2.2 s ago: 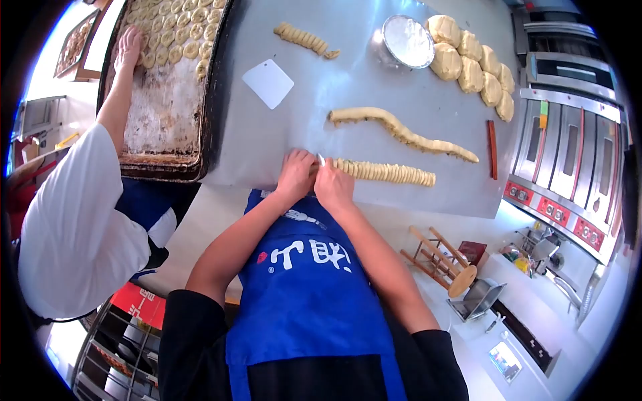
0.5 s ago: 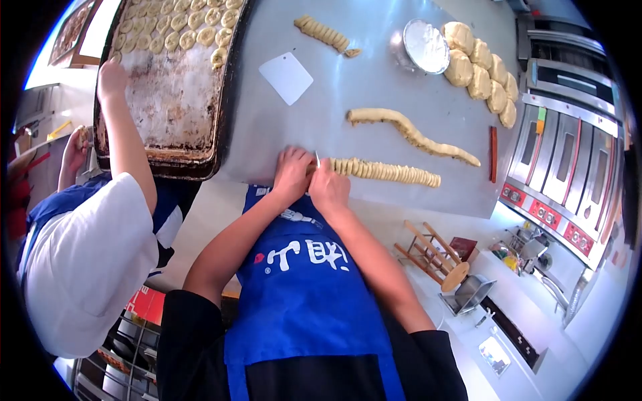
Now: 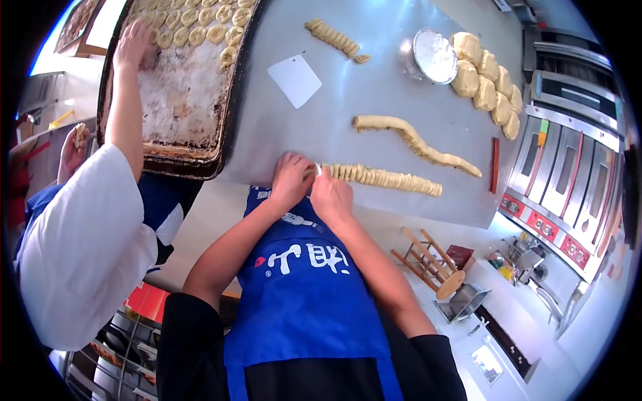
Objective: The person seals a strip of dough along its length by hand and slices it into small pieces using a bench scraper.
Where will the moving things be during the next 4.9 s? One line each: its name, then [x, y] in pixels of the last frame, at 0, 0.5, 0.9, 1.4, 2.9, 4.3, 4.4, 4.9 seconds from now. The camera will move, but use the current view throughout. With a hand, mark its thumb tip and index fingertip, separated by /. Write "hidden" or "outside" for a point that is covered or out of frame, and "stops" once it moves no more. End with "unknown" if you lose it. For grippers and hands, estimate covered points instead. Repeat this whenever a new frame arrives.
white plastic bench scraper: [318, 169] [317, 174] [319, 174] [309, 171] [379, 207] [305, 166] [301, 166] [371, 211]
left hand: [311, 175]/[310, 165] [306, 175]/[306, 167] [304, 176]/[303, 167] [304, 176]/[303, 168] [303, 170]/[301, 163] [302, 175]/[299, 171] [302, 175]/[299, 171] [296, 158]/[299, 144]
right hand: [314, 177]/[321, 176] [316, 182]/[322, 180] [319, 180]/[326, 171] [309, 181]/[314, 178] [397, 202]/[386, 196] [308, 183]/[310, 181] [304, 185]/[307, 184] [373, 217]/[374, 217]

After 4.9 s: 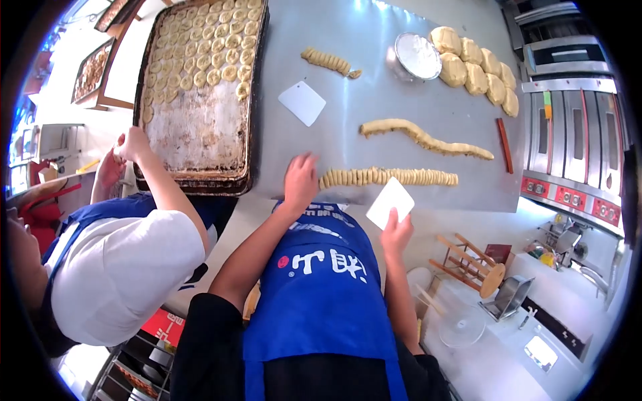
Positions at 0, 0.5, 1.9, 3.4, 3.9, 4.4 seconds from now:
white plastic bench scraper: [390, 204] [422, 211] [446, 201] [439, 193] [467, 170] [474, 156]
short row of sliced dough pieces: [437, 177] [437, 177] [437, 177] [443, 179] [468, 154] [392, 119]
left hand: [314, 166]/[314, 154] [312, 136]/[302, 119] [398, 155]/[396, 146] [451, 187]/[459, 176] [469, 158]/[467, 147] [384, 99]/[393, 101]
right hand: [393, 208]/[394, 210] [429, 217]/[425, 215] [451, 206]/[445, 210] [440, 190]/[438, 194] [472, 167]/[470, 171] [486, 160]/[481, 162]

